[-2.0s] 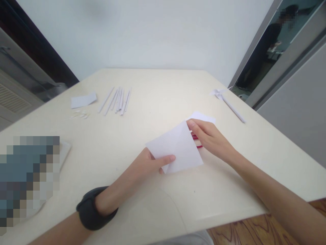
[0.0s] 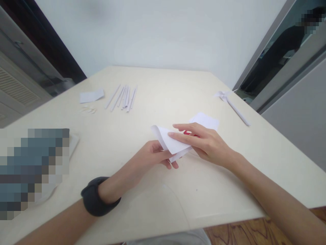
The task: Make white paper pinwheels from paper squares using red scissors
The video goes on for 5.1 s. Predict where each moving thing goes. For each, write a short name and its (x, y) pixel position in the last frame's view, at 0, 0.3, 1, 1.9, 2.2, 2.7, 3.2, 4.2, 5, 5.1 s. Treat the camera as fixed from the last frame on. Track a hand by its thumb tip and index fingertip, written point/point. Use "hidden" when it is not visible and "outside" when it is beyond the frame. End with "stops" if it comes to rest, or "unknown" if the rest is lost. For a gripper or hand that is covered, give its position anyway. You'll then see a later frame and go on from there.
white paper square: (173, 142) (175, 143) (178, 142) (178, 145) (178, 145) (178, 145) (178, 146) (182, 146) (182, 142) (182, 143)
left hand: (180, 150)/(181, 156) (171, 147)/(181, 153) (176, 147)/(178, 152) (181, 156)/(182, 156) (181, 157)/(183, 157) (181, 158)/(183, 156) (177, 160)/(182, 157) (178, 159)/(178, 155) (175, 156)/(174, 155) (174, 156)/(175, 154)
right hand: (192, 138)/(172, 135) (192, 139)/(174, 135) (195, 154)/(176, 124) (181, 154)/(175, 139) (181, 155)/(174, 139) (180, 156)/(174, 140) (182, 153)/(176, 139) (186, 144)/(191, 147) (188, 140)/(191, 144) (189, 140)/(192, 144)

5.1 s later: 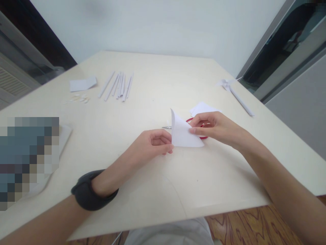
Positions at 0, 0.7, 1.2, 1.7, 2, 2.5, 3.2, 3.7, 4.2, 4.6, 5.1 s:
white paper square: (182, 133) (183, 134) (184, 134) (184, 135) (184, 135) (181, 130) (179, 126) (175, 123) stops
left hand: (174, 147)/(175, 145) (176, 147)/(174, 145) (176, 147)/(174, 146) (176, 148)/(174, 146) (174, 148)/(173, 147) (173, 144)/(173, 144) (164, 132)/(164, 124) (159, 128)/(161, 121) stops
right hand: (190, 130)/(193, 135) (191, 129)/(197, 134) (191, 130)/(198, 135) (190, 131)/(200, 135) (191, 130)/(198, 135) (195, 124)/(195, 129) (190, 127)/(193, 131) (189, 127)/(189, 132) (188, 129)/(192, 134) (188, 129)/(190, 134) (188, 130)/(197, 137)

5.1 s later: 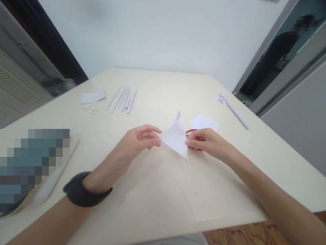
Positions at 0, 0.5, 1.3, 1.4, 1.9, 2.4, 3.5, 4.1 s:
white paper square: (176, 137) (175, 136) (174, 135) (174, 135) (174, 134) (173, 133) (172, 132) (171, 131)
left hand: (161, 140)/(162, 135) (161, 141)/(161, 134) (161, 139)/(161, 133) (161, 139)/(161, 133) (161, 139)/(161, 133) (159, 138)/(160, 132) (158, 137)/(158, 130) (157, 137)/(157, 130)
right hand: (187, 143)/(195, 150) (186, 145)/(193, 149) (185, 146)/(192, 151) (186, 146)/(195, 151) (187, 146)/(194, 151) (185, 149)/(192, 153) (184, 151)/(188, 156) (184, 152)/(189, 155)

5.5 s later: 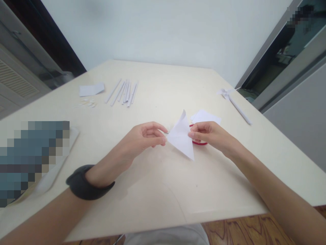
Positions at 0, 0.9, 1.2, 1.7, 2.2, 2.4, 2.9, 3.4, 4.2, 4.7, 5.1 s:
white paper square: (182, 137) (184, 139) (184, 140) (185, 143) (186, 144) (186, 145) (187, 150) (188, 151) (181, 144) (167, 143) (166, 148)
left hand: (168, 139)/(168, 135) (171, 144)/(170, 138) (171, 145)/(171, 138) (171, 147)/(173, 145) (171, 150)/(173, 148) (171, 151)/(172, 148) (172, 153)/(174, 152) (172, 154)/(175, 152) (167, 139)/(170, 139) (168, 134)/(166, 139) (172, 138)/(168, 141)
right hand: (190, 136)/(194, 140) (191, 130)/(194, 137) (190, 130)/(197, 136) (190, 130)/(197, 136) (191, 129)/(195, 134) (191, 129)/(197, 134) (191, 128)/(194, 132) (193, 126)/(195, 132) (191, 126)/(197, 134) (185, 140)/(190, 143) (180, 157)/(190, 155)

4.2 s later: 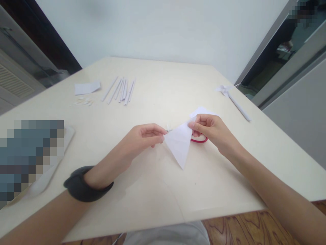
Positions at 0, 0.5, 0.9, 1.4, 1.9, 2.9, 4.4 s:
white paper square: (180, 142) (165, 141) (164, 146) (173, 121) (169, 129) (161, 116) (150, 122)
left hand: (165, 137)/(168, 137) (166, 132)/(164, 137) (170, 136)/(167, 139) (169, 134)/(170, 134) (172, 140)/(169, 148) (159, 129)/(155, 137) (171, 136)/(162, 148)
right hand: (189, 123)/(196, 131) (183, 137)/(188, 141) (179, 155)/(189, 153) (186, 130)/(193, 137) (178, 141)/(179, 145) (186, 130)/(191, 134) (181, 139)/(185, 141)

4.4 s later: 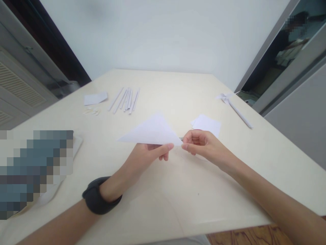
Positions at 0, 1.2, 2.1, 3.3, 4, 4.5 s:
white paper square: (153, 132) (146, 130) (127, 122) (131, 128) (130, 134) (131, 135)
red-handled scissors: (185, 140) (187, 141) (194, 132) (184, 154) stops
left hand: (173, 145)/(165, 157) (169, 144)/(171, 157) (155, 134)/(163, 145) (160, 141)/(165, 151) (165, 144)/(168, 157) (165, 146)/(168, 160)
right hand: (183, 148)/(187, 149) (196, 145)/(191, 145) (196, 132)/(201, 150) (183, 160)/(178, 170) (178, 161)/(181, 168) (181, 163)/(184, 171)

